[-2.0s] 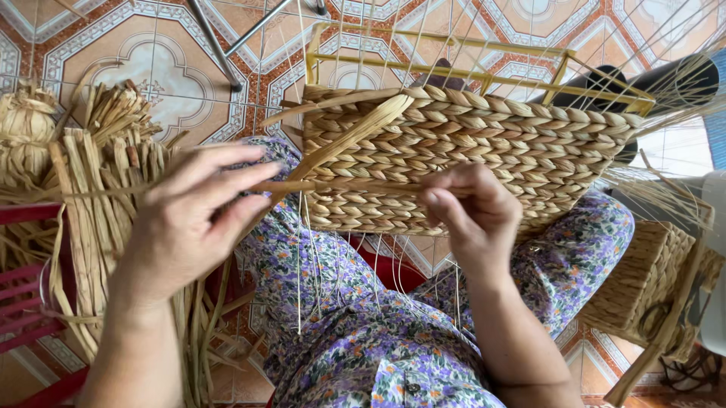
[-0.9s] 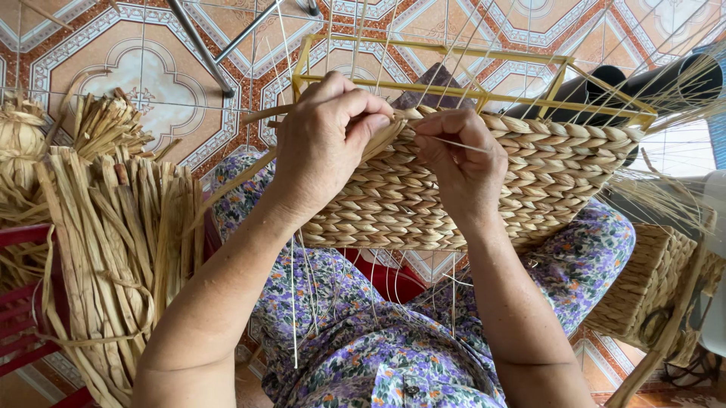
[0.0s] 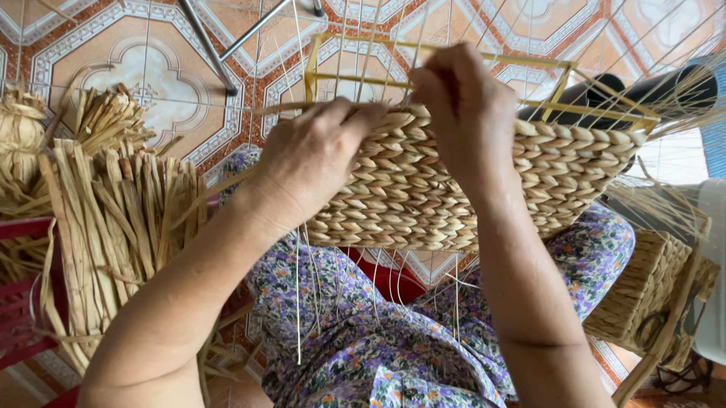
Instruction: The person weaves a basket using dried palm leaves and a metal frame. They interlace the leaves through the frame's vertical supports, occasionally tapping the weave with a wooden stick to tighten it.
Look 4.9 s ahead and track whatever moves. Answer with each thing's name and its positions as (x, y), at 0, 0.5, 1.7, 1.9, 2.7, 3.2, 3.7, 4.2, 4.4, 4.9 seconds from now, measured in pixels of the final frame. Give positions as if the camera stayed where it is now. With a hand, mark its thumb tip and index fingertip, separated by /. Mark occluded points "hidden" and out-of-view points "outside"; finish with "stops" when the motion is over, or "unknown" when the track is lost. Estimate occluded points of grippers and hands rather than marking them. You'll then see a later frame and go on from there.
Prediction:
dried palm leaf strand: (216, 190) (204, 202) (207, 65) (124, 163) (135, 179) (254, 17) (243, 74) (145, 70) (104, 41) (387, 31)
dried palm leaf strand: (284, 107) (277, 93) (320, 169) (270, 252) (211, 309) (187, 138) (210, 156) (193, 152) (198, 159) (198, 139)
left hand: (354, 128)/(375, 106) (351, 100)/(350, 106) (293, 56)/(347, 80) (341, 146)/(311, 47) (324, 130)/(319, 115) (335, 66)/(343, 55) (343, 81)/(349, 35) (280, 87)/(330, 101) (321, 128)/(300, 71) (315, 134)/(310, 110)
right hand: (416, 75)/(424, 75) (387, 103)/(387, 99) (389, 89)/(392, 84) (374, 100)/(368, 92) (358, 121)/(358, 99) (376, 99)/(380, 83) (374, 91)/(379, 77) (365, 84)/(369, 76) (357, 92)/(355, 93) (356, 88)/(366, 77)

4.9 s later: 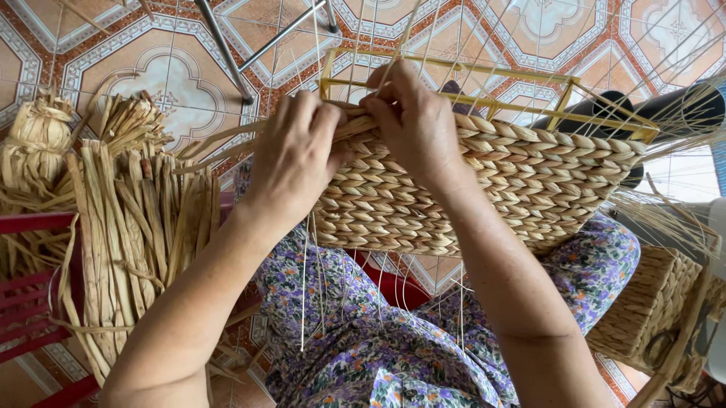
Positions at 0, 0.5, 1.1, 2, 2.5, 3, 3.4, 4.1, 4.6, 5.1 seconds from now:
woven basket on yellow metal frame: (463, 172) (461, 175) (461, 173) (453, 177) (450, 174) (448, 174) (447, 172) (453, 173) (444, 177) (454, 180)
dried palm leaf strand: (403, 40) (112, 90) (255, 12) (81, 150) (235, 43) (174, 49) (261, 24) (154, 25) (454, 150) (355, 102)
dried palm leaf strand: (221, 136) (223, 290) (300, 140) (216, 290) (332, 143) (314, 144) (316, 137) (306, 137) (307, 143) (307, 143)
left hand: (330, 136)/(326, 112) (310, 141)/(290, 128) (276, 64)/(322, 74) (285, 108)/(274, 105) (331, 149)/(321, 146) (303, 102)/(302, 103) (306, 87)/(302, 88) (321, 96)/(333, 90) (290, 91)/(303, 88) (283, 96)/(289, 92)
right hand: (371, 93)/(381, 82) (343, 110)/(346, 100) (355, 88)/(361, 82) (328, 125)/(330, 105) (341, 94)/(342, 83) (338, 99)/(344, 86) (339, 93)/(345, 74) (353, 122)/(334, 88) (440, 137)/(427, 127) (495, 208)/(486, 207)

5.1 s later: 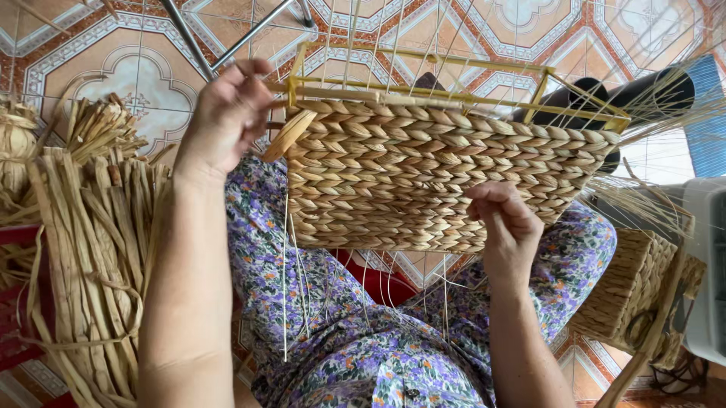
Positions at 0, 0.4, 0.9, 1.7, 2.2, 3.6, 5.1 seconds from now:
woven basket on yellow metal frame: (440, 164) (440, 164) (427, 172) (416, 166) (423, 169) (425, 164) (409, 161)
dried palm leaf strand: (340, 94) (267, 84) (120, 65) (213, 31) (291, 69) outside hidden
dried palm leaf strand: (289, 134) (289, 134) (279, 142) (108, 70) (89, 89) (193, 69) (73, 170)
left hand: (266, 89)/(272, 85) (244, 90)/(238, 71) (199, 145)/(203, 149) (276, 113)/(270, 105) (291, 103)/(292, 100) (274, 93)/(285, 93) (284, 102)/(279, 105)
right hand: (483, 197)/(474, 196) (436, 196)/(423, 194) (274, 95)/(273, 56) (268, 77)/(270, 64) (291, 48)/(276, 57) (309, 81)/(316, 82) (300, 106)/(318, 83)

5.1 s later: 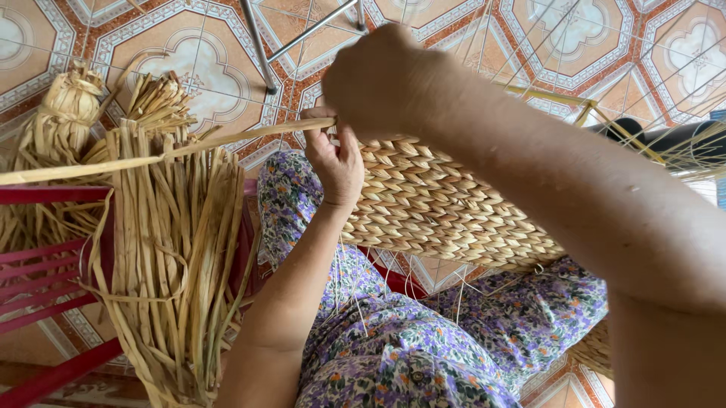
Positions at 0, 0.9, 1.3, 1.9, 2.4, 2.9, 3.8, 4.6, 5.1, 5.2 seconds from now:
woven basket on yellow metal frame: (459, 181) (502, 185) (500, 186) (490, 174) (489, 175) (489, 180) (496, 179) stops
dried palm leaf strand: hidden hidden (398, 166) (384, 221) (382, 217) (383, 219) (547, 137) (481, 47) (422, 91) (427, 102)
dried palm leaf strand: (159, 156) (215, 152) (211, 107) (526, 175) (560, 74) (430, 123) (429, 127) (421, 135) (481, 238) (449, 226)
left hand: (345, 112)/(338, 113) (357, 118)/(347, 120) (357, 109)/(351, 106) (354, 112)/(363, 99) (381, 106)/(371, 102) (388, 110)/(390, 106) (395, 114)/(399, 107) (396, 102)/(393, 100) (391, 107)/(392, 103) (397, 108)/(396, 105)
right hand: (363, 118)/(383, 99) (380, 158)/(370, 126) (417, 238)/(433, 225) (411, 122)/(395, 90) (415, 149)/(407, 143) (452, 146)/(466, 130) (466, 119)/(453, 101) (443, 148)/(455, 147) (418, 118)/(427, 112) (419, 139)/(422, 134)

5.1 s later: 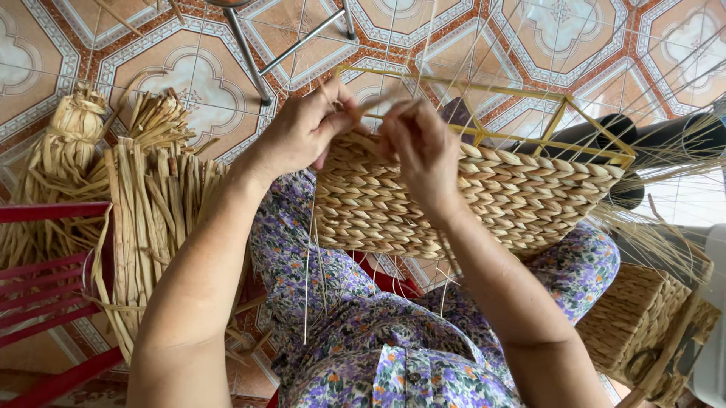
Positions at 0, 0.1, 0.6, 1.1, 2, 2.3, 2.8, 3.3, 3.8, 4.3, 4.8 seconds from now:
dried palm leaf strand: (380, 100) (390, 110) (405, 132) (402, 133) (410, 140) (539, 148) (413, 163) (417, 166) (503, 101) (439, 140) (483, 162)
dried palm leaf strand: (445, 244) (410, 233) (398, 187) (398, 187) (516, 213) (293, 153) (531, 140) (418, 139) (402, 145) (436, 210) (408, 156)
left hand: (353, 116)/(354, 112) (361, 116)/(360, 113) (302, 93)/(304, 84) (323, 126)/(326, 128) (369, 130)/(362, 122) (374, 120)/(375, 116) (386, 123)/(386, 125) (374, 126)/(365, 114) (392, 126)/(388, 123) (402, 136)/(403, 135) (396, 128)/(390, 115)
right hand: (376, 127)/(384, 121) (374, 149)/(375, 143) (423, 142)/(443, 140) (426, 144)/(445, 141) (453, 140)/(441, 140) (405, 110)/(401, 84) (433, 154)/(442, 125) (444, 172)/(436, 150) (419, 133)/(411, 107) (453, 162)/(470, 143) (446, 193)/(432, 180)

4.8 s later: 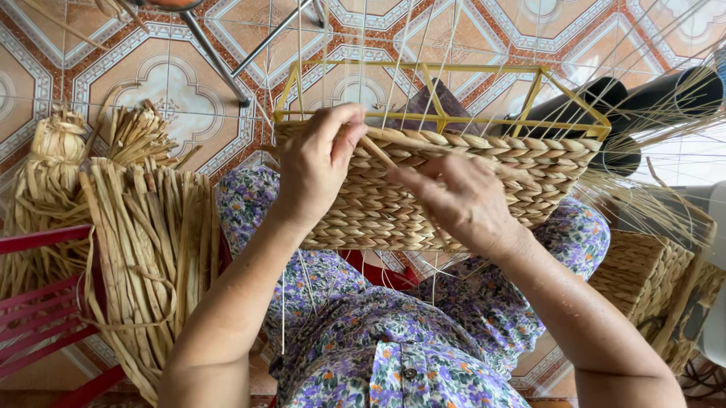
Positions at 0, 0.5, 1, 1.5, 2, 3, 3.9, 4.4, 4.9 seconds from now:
dried palm leaf strand: (454, 153) (389, 146) (442, 185) (407, 159) (467, 122) (436, 142) (444, 163) (466, 180) (458, 163)
dried palm leaf strand: (380, 153) (465, 94) (454, 149) (431, 149) (423, 159) (426, 207) (462, 114) (467, 144) (463, 148)
left hand: (361, 127)/(353, 114) (373, 120)/(370, 115) (390, 136)/(392, 128) (385, 128)/(381, 113) (395, 131)/(391, 125) (393, 127)/(391, 112) (423, 115)/(424, 112) (418, 128)/(414, 111) (439, 165)/(438, 139)
right hand: (423, 186)/(408, 175) (391, 123)/(395, 105) (454, 151)/(474, 143) (439, 186)/(429, 168) (428, 132)/(422, 103) (461, 170)/(462, 152) (455, 148)/(463, 130) (499, 158)/(516, 152) (488, 162)/(491, 149)

